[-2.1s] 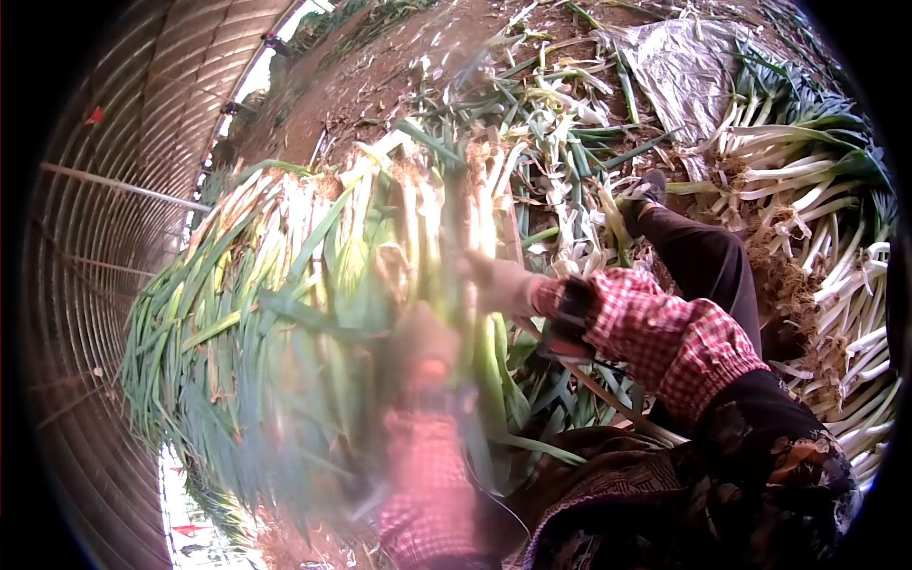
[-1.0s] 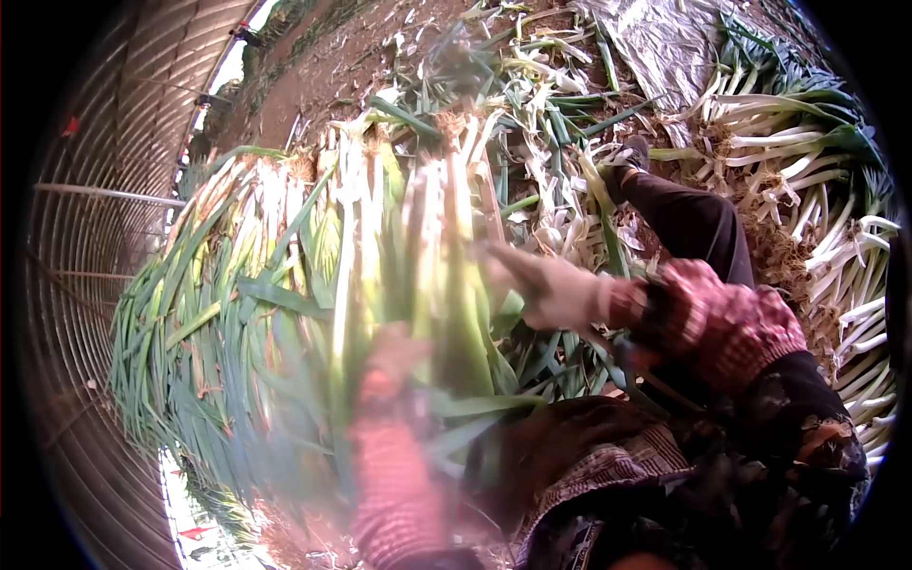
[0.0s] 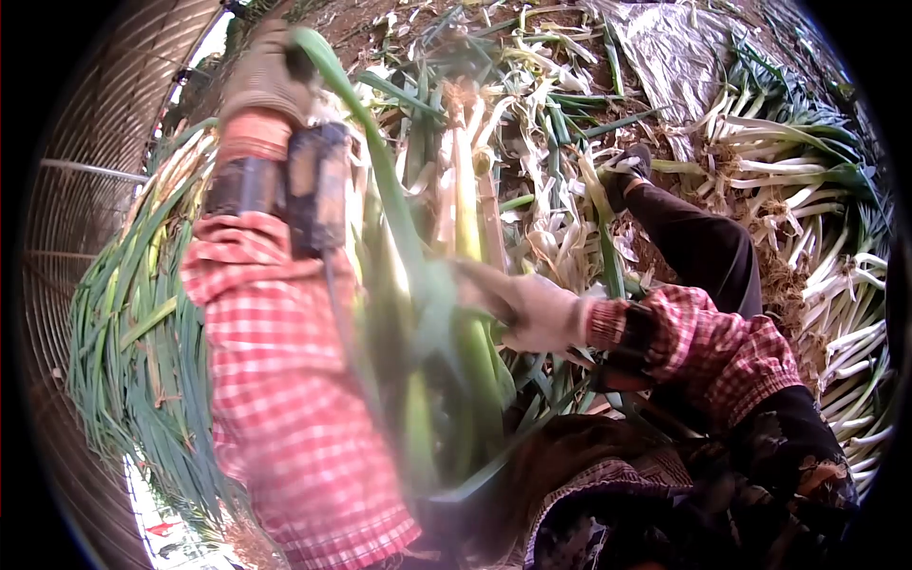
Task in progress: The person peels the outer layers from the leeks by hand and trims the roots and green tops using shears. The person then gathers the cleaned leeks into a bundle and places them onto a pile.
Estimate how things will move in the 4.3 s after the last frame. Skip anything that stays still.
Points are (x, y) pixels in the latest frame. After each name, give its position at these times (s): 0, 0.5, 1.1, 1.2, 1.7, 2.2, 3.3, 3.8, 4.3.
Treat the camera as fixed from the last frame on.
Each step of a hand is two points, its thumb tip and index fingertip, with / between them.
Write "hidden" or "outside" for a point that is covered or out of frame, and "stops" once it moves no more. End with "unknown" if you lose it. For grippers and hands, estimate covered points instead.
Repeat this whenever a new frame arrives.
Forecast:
small knife: (453, 268) (535, 335) (531, 261) (556, 287) (577, 279) (568, 290) (553, 240) (456, 205) (505, 300)
thick leek with roots: (467, 242) (467, 242) (481, 261) (483, 258) (482, 250) (513, 243) (469, 256) (448, 281) (481, 296)
torn green leek leaf: (363, 128) (271, 197) stops
left hand: (306, 73)/(299, 78) (429, 291)/(420, 288) (509, 317)/(466, 314) (517, 306)/(467, 294) (509, 298)/(486, 305) (484, 92)/(492, 105) (475, 313)/(456, 308) (471, 356)/(470, 348) (497, 362)/(469, 344)
right hand: (512, 327)/(469, 260) (594, 396)/(557, 325) (577, 328)/(549, 252) (610, 366)/(578, 285) (619, 361)/(590, 278) (613, 361)/(584, 285) (590, 312)/(565, 232) (512, 269)/(474, 204) (566, 362)/(515, 277)

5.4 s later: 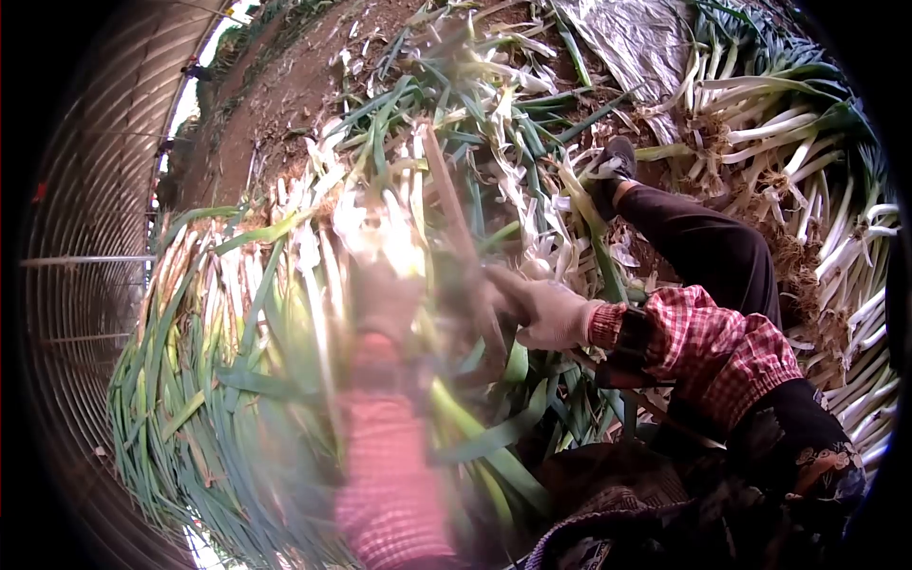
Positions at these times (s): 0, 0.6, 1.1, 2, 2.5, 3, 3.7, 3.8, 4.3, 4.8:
small knife: (484, 276) (444, 254) (424, 201) (484, 244) (437, 260) (406, 231) (439, 269) (438, 266) (405, 287) (402, 301)
thick leek with roots: (410, 299) (394, 310) (401, 285) (449, 298) (436, 325) (421, 356) stops
left hand: (408, 277)/(401, 265) (381, 297)/(362, 274) (427, 303)/(396, 303) (488, 315)/(461, 310) (454, 311)/(439, 308) (404, 292)/(401, 283) (431, 347)/(424, 343) (430, 351)/(423, 348) (446, 358)/(446, 352) (364, 327)/(360, 333)
right hand: (524, 331)/(496, 260) (472, 304)/(452, 258) (451, 237)/(426, 194) (527, 294)/(491, 240) (489, 295)/(446, 259) (448, 269)/(418, 231) (494, 300)/(446, 265) (489, 305)/(446, 268) (472, 335)/(429, 299) (452, 350)/(410, 300)

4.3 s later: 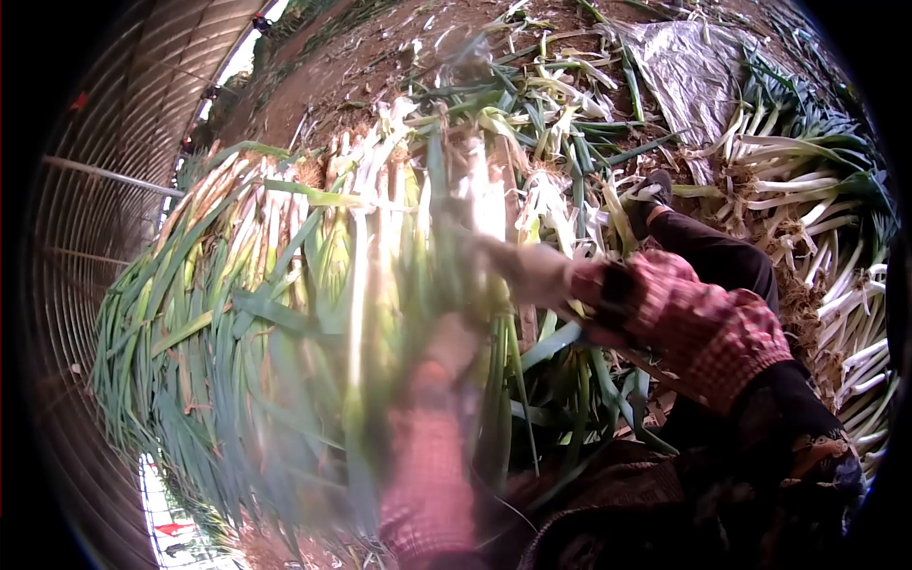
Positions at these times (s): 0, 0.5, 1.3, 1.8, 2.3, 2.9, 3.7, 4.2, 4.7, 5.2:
small knife: (467, 239) (462, 250) (462, 207) (444, 229) (417, 269) (434, 267) (429, 307) (458, 359) (468, 363) (453, 307)
slender peeled leek: (385, 256) (385, 256) (385, 256) (385, 256) (385, 256) (418, 276) (399, 281) (403, 289) (404, 302) (411, 289)
left hand: (476, 326)/(476, 322) (407, 277)/(400, 284) (410, 284)/(401, 294) (454, 282)/(432, 292) (398, 340)/(370, 346) (440, 341)/(412, 340) (404, 334)/(405, 330) (415, 320)/(399, 337) (418, 356)/(398, 350) (414, 352)/(388, 326)
right hand: (520, 295)/(484, 257) (500, 305)/(467, 253) (487, 258)/(467, 217) (480, 266)/(465, 212) (469, 326)/(427, 290) (487, 314)/(452, 259) (491, 343)/(443, 303) (524, 392)/(475, 337) (521, 413)/(477, 351) (505, 363)/(473, 301)

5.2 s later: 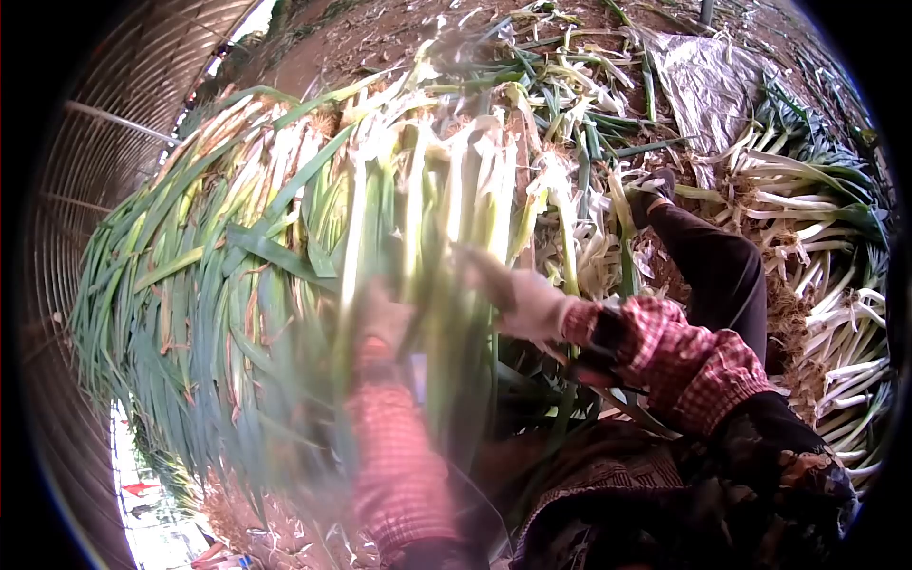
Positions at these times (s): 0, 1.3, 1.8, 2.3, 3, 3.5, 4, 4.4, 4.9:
small knife: (459, 254) (493, 221) (502, 216) (525, 169) (514, 167) (511, 201) (513, 217) (516, 234) (522, 237)
slender peeled leek: (412, 242) (409, 227) (470, 211) (466, 238) (482, 222) (472, 213) stops
leafy green leek: hidden hidden (421, 173) (421, 173) (421, 173) (417, 129) (370, 60) hidden (397, 60)
left hand: (407, 306)/(383, 278) (429, 301)/(397, 282) (527, 335)/(478, 308) (444, 238)/(420, 235) (506, 187)/(471, 196) (431, 149)/(404, 135) (387, 102)/(360, 93) unknown
right hand: (505, 316)/(479, 252) (547, 276)/(493, 210) (552, 264)/(510, 215) (556, 217)/(532, 170) (544, 219)/(523, 165) (558, 245)/(527, 194) (540, 273)/(520, 210) (535, 281)/(512, 223) (581, 269)/(556, 183)

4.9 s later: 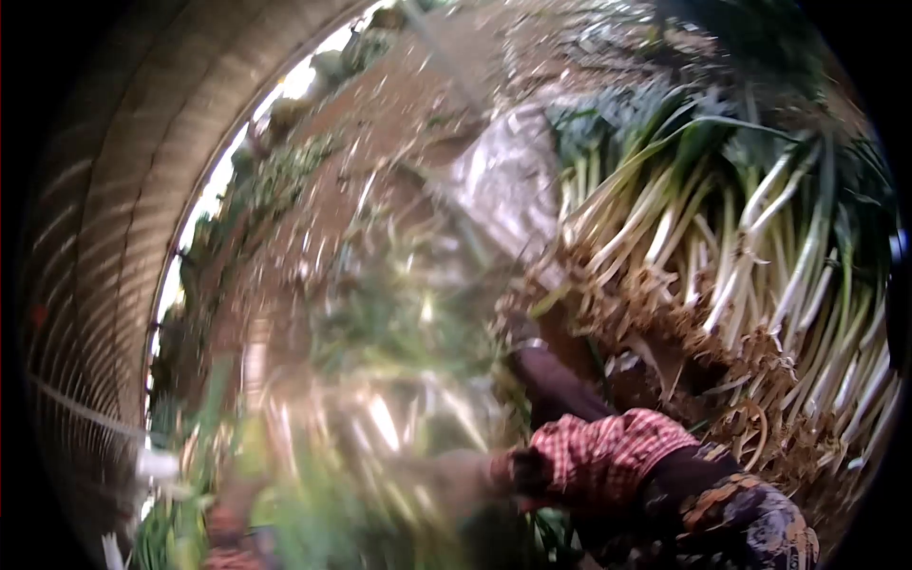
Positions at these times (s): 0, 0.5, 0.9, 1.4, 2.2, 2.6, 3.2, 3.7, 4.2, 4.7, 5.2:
small knife: (405, 493) (400, 505) (369, 481) (396, 540) (408, 527) (390, 507) (354, 498) (408, 515) (394, 467) (399, 505) (390, 545)
leafy green leek: (254, 456) (359, 527) (353, 526) (371, 539) (369, 529) (370, 519) (368, 505) (358, 505) (373, 495) (363, 522) (327, 530)
left hand: (168, 444)/(149, 435) (340, 508)/(341, 508) (272, 556)/(289, 540) (397, 563)/(388, 561) (382, 565)/(383, 555) (394, 565)/(410, 561) (391, 548)/(390, 534) (345, 506)/(346, 490) (394, 527)/(392, 522) (388, 548)/(367, 541) (345, 559)/(330, 552)
right hand: (442, 502)/(390, 461) (458, 531)/(412, 494) (412, 508)/(374, 482) (450, 563)/(408, 532) (461, 551)/(410, 520) (426, 526)/(397, 504) (391, 517)/(365, 493) (470, 541)/(416, 507) (424, 492)/(401, 468) (450, 537)/(402, 500) (445, 569)/(395, 541)

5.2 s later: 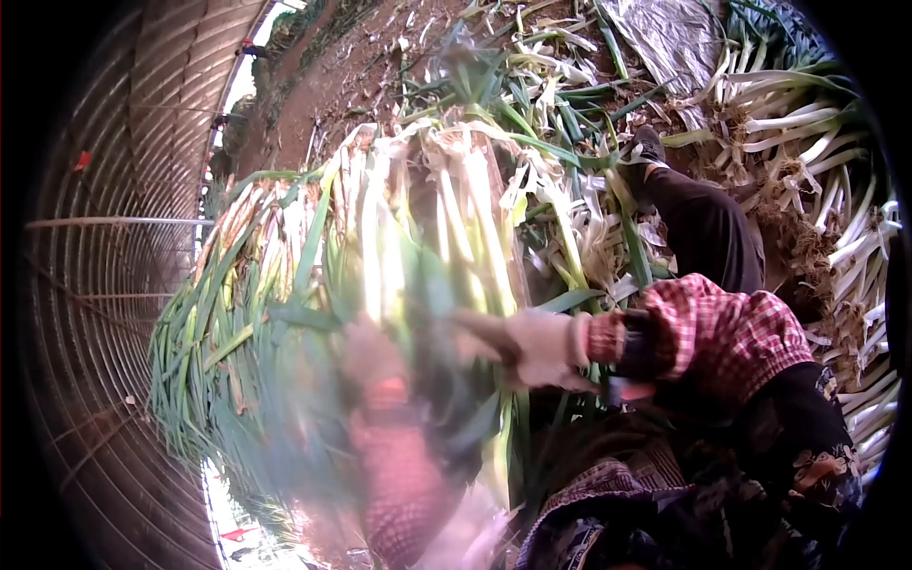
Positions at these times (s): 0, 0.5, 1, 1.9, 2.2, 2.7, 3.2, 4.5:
small knife: (459, 321) (461, 234) (465, 215) (503, 229) (510, 227) (489, 245) (469, 213) hidden
leafy green leek: (375, 292) (425, 279) (427, 271) (430, 276) (430, 276) (430, 276) (430, 242) (427, 272)
left hand: (383, 335)/(368, 324) (430, 329)/(418, 315) (444, 339)/(429, 325) (444, 489)/(427, 478) (433, 482)/(419, 480) (363, 267)/(353, 268) (444, 271)/(427, 250) (518, 244)/(492, 219)
right hand: (518, 374)/(465, 318) (491, 281)/(479, 235) (499, 254)/(466, 211) (533, 284)/(497, 219) (549, 287)/(514, 219) (537, 303)/(492, 227) (497, 242)/(468, 193) (553, 178)/(547, 182)

